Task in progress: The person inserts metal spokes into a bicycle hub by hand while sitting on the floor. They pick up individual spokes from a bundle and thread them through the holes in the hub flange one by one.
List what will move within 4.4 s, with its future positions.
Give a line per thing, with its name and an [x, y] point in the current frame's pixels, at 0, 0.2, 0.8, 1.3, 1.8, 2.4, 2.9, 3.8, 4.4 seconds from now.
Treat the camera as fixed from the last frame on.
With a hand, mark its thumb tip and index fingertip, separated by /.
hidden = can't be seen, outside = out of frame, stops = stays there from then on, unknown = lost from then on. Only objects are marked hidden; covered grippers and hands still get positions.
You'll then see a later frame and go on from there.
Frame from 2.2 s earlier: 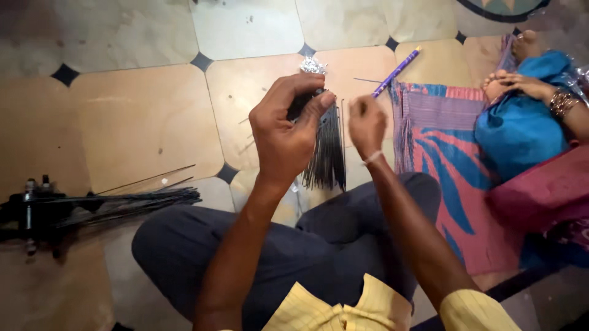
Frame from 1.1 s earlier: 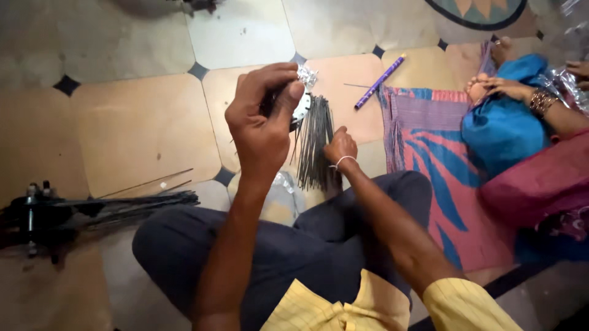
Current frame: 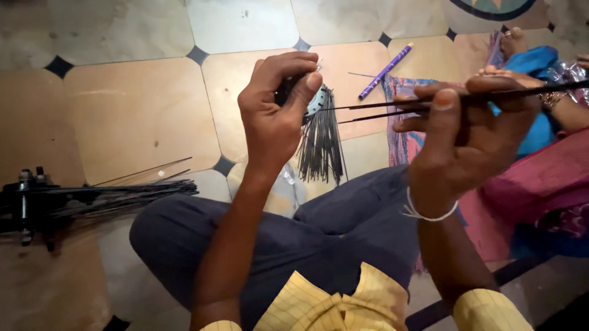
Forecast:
small bunch of black spokes: [460, 99] [459, 99] [457, 97] [423, 81] [429, 80] [379, 89] [437, 103] [354, 107] hidden
left hand: [318, 76]/[313, 68] [321, 76]/[317, 69] [323, 79]/[318, 70] [324, 82]/[320, 73] [324, 82]/[321, 74] [328, 84]/[325, 76] [321, 77]/[323, 71] [323, 81]/[326, 73] [317, 80]/[318, 73]
right hand: [449, 89]/[473, 89] [446, 92]/[468, 92] [438, 90]/[462, 90] [390, 86]/[391, 80] [371, 86]/[375, 86] [349, 106]/[350, 95] [416, 90]/[432, 95] [351, 104]/[360, 107] [330, 118]/[337, 116]

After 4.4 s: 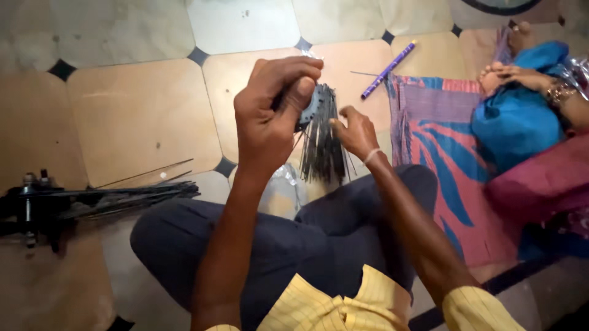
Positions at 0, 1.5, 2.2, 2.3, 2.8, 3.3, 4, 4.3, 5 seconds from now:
black bicycle hub: [296, 103] [286, 112] [399, 187] [414, 178] [465, 202] [459, 223] [474, 241] [472, 227] [433, 181]
left hand: [312, 81]/[314, 74] [275, 76]/[277, 72] [437, 98]/[451, 85] [440, 77]/[446, 80] [547, 76]/[503, 110] [535, 101]/[501, 148] [552, 141]/[489, 166] [570, 119]/[502, 147] [511, 63]/[443, 108]
right hand: [335, 116]/[342, 114] [385, 154]/[383, 129] [553, 103]/outside outside [454, 159]/[453, 151] [469, 174]/[465, 170] [460, 190]/[456, 174] [427, 212]/[423, 201] [476, 249]/[427, 218]

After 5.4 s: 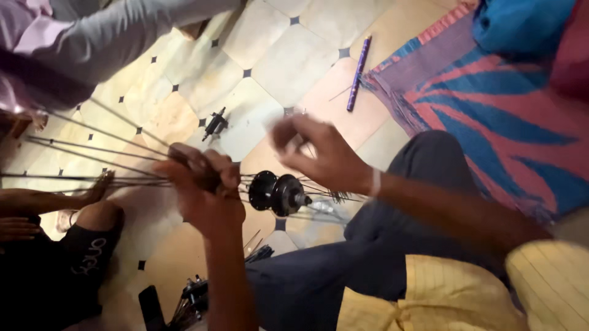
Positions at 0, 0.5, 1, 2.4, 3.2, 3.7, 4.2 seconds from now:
black bicycle hub: [276, 193] [266, 194] [248, 185] [210, 195] [230, 183] [225, 186] [236, 189]
small bunch of black spokes: hidden hidden hidden [337, 117] [316, 153] [269, 178] [305, 180]
left hand: [153, 164]/[196, 162] [157, 148]/[196, 159] [206, 134]/[221, 150] [119, 214]/[149, 206] [150, 194]/[177, 189] [153, 193]/[177, 187] [158, 196]/[177, 191]
right hand: [278, 161]/[268, 132] [310, 141]/[301, 140] [279, 53]/[279, 42] [335, 124]/[344, 124] [328, 143]/[322, 136] [265, 178]/[257, 166] [274, 177]/[266, 165]

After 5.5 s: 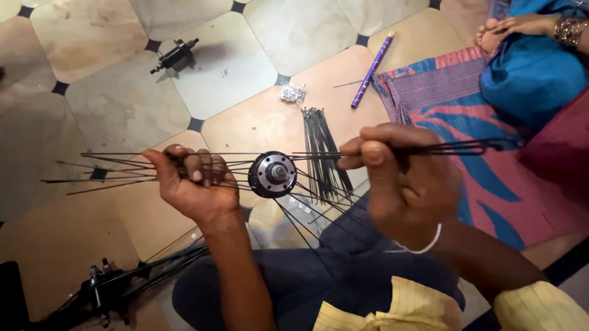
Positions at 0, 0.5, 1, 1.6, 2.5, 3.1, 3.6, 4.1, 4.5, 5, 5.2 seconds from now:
black bicycle hub: [272, 175] [265, 170] [266, 165] [259, 161] [261, 159] [222, 165] [223, 160] [243, 153] [243, 158] stops
small bunch of black spokes: [410, 151] [394, 90] [377, 100] [344, 93] [300, 83] hidden hidden hidden hidden hidden hidden
single black spoke: hidden hidden hidden hidden hidden hidden [353, 121] [400, 83] [345, 63] [374, 82] [363, 82]
left hand: [141, 157]/[181, 157] [136, 158]/[169, 158] [134, 157]/[170, 156] [123, 158]/[160, 156] [121, 159]/[160, 155] [68, 193]/[111, 178] [74, 189]/[119, 175] [91, 172]/[135, 160] [90, 170]/[138, 161] [99, 170]/[144, 159] [99, 173]/[144, 162]
right hand: [370, 143]/[372, 135] [343, 98]/[358, 84] [326, 104]/[348, 95] [305, 97]/[319, 89] [280, 133]/[281, 116] [336, 143]/[343, 134] [355, 101]/[355, 99] [425, 51]/[420, 41] [309, 86]/[316, 71] [344, 89]/[334, 109] [306, 115]/[302, 132]

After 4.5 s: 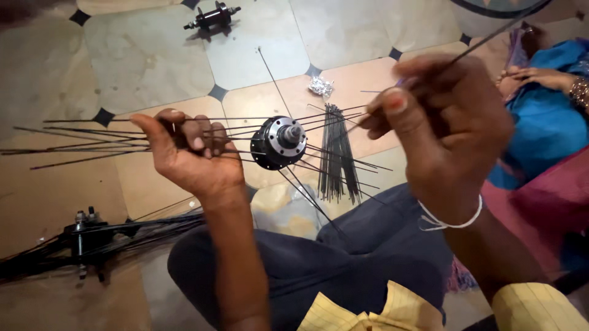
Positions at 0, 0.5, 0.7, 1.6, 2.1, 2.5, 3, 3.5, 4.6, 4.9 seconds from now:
black bicycle hub: [278, 143] [282, 144] [281, 143] [283, 145] [263, 134] [264, 134] [260, 132] [253, 119] [237, 127] [209, 144]
single black spoke: [442, 69] [452, 93] [435, 92] [370, 93] hidden hidden hidden hidden hidden hidden
single black spoke: [274, 83] [274, 83] [274, 83] [274, 83] [274, 83] [274, 83] [274, 83] [274, 83] [274, 83] [281, 62]
single black spoke: hidden [346, 112] [346, 112] [346, 112] [346, 112] [351, 95] [329, 51] hidden hidden hidden
left hand: [129, 121]/[177, 123] [137, 124]/[183, 124] [134, 127]/[182, 125] [138, 127]/[185, 126] [116, 134]/[164, 129] [125, 138]/[170, 128] [115, 135]/[162, 125] [102, 137]/[152, 123] [75, 153]/[130, 140] [31, 185]/[104, 163]
right hand: [399, 83]/[408, 71] [423, 94]/[401, 111] [375, 110]/[357, 128] [315, 142]/[317, 128] [361, 113]/[362, 109] [328, 108]/[327, 101] [327, 69]/[329, 68] [369, 8]/outside [312, 42]/[310, 39] [285, 78]/[287, 68]

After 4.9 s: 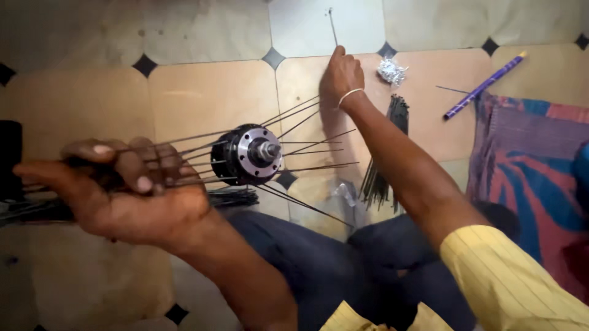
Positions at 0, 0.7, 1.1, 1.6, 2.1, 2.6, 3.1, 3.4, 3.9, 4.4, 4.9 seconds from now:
black bicycle hub: [247, 155] [292, 153] [332, 174] [330, 174] [323, 166] [309, 151] [312, 150] [314, 149] [356, 177] [357, 185] [325, 144]
single black spoke: [338, 52] [377, 84] [561, 239] hidden outside [403, 128] hidden hidden hidden hidden hidden
single black spoke: hidden hidden hidden hidden hidden hidden [397, 151] [416, 143] outside [481, 169] hidden
left hand: [17, 180]/[115, 161] [100, 138]/[174, 134] [149, 136]/[216, 137] [138, 140]/[207, 138] [139, 133]/[203, 133] [123, 126]/[187, 123] [127, 124]/[193, 123] [135, 118]/[198, 119] [191, 127]/[246, 132] [188, 125]/[250, 135] [137, 121]/[206, 122]
right hand: [335, 70]/[341, 59] outside/[564, 5] [574, 111]/[473, 131] outside/[490, 163] [444, 185]/[424, 157] [395, 156]/[407, 140] [395, 154]/[403, 141] [422, 155]/[425, 143] outside [434, 178]/[440, 152] [390, 140]/[404, 141]

